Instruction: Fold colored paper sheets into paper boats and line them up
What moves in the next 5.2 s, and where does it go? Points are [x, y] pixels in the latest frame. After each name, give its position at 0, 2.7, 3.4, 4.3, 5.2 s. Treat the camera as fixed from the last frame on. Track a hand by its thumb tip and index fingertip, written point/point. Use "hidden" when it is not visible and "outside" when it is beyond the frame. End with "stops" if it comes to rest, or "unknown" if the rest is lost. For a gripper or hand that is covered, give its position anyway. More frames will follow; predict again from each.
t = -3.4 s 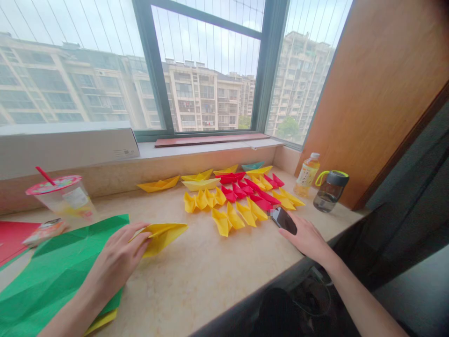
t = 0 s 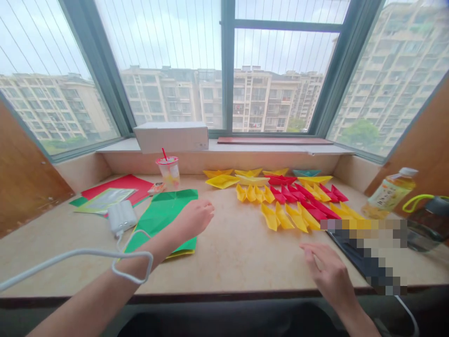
yellow paper boat: [222, 182] hidden [211, 186] [209, 183] [197, 185]
left hand: [213, 215]/[214, 218] [164, 257]/[172, 252] [165, 258]/[173, 255] [165, 257]/[174, 254] [160, 257]/[167, 252]

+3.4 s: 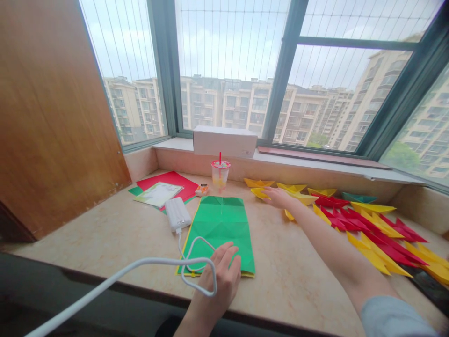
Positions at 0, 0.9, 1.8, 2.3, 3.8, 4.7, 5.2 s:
yellow paper boat: [262, 194] [259, 190] [272, 192] stops
creased green paper sheet: [221, 231] [221, 231] [219, 230] [221, 226] [285, 194] [293, 213] [287, 218]
left hand: [235, 264]/[241, 262] [235, 263]/[242, 261] [235, 263]/[241, 259] [245, 293]/[256, 283] unknown
right hand: [263, 200]/[259, 193] [262, 197]/[257, 187] [243, 282]/[231, 259] [245, 243]/[249, 250] [314, 202]/[304, 198] [306, 217]/[298, 213] [304, 218]/[299, 205]

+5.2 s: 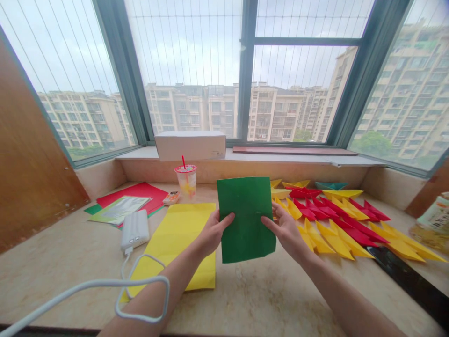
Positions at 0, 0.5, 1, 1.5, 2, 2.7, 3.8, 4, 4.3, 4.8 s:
creased green paper sheet: [246, 219] [249, 226] [251, 229] [252, 227] [253, 227] [250, 241] [249, 243] [254, 227] [255, 223] [255, 224]
left hand: [237, 215]/[239, 208] [239, 219]/[241, 208] [240, 220]/[244, 209] [241, 218]/[246, 216] [242, 219]/[246, 216] [225, 206]/[230, 209] [220, 203]/[219, 220] [233, 208]/[236, 208] [243, 219]/[248, 215] [241, 217]/[247, 214]
right hand: [263, 217]/[262, 204] [265, 216]/[264, 207] [265, 215]/[263, 208] [267, 216]/[263, 215] [269, 215]/[265, 212] [264, 225]/[261, 225] [262, 227]/[262, 232] [269, 216]/[266, 215] [272, 213]/[268, 210] [271, 212]/[267, 208]

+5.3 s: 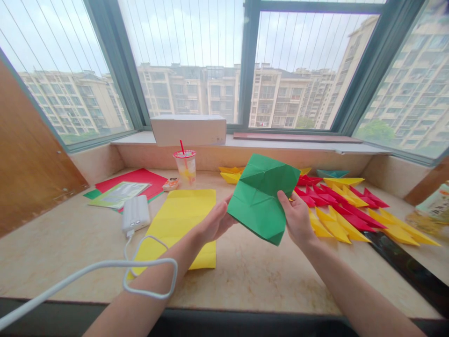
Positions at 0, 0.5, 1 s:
creased green paper sheet: [263, 197] [252, 196] [251, 213]
left hand: [227, 202]/[247, 194] [235, 196]/[235, 187] [237, 204]/[241, 193]
right hand: [280, 193]/[275, 189] [272, 197]/[267, 198] [268, 206]/[262, 199]

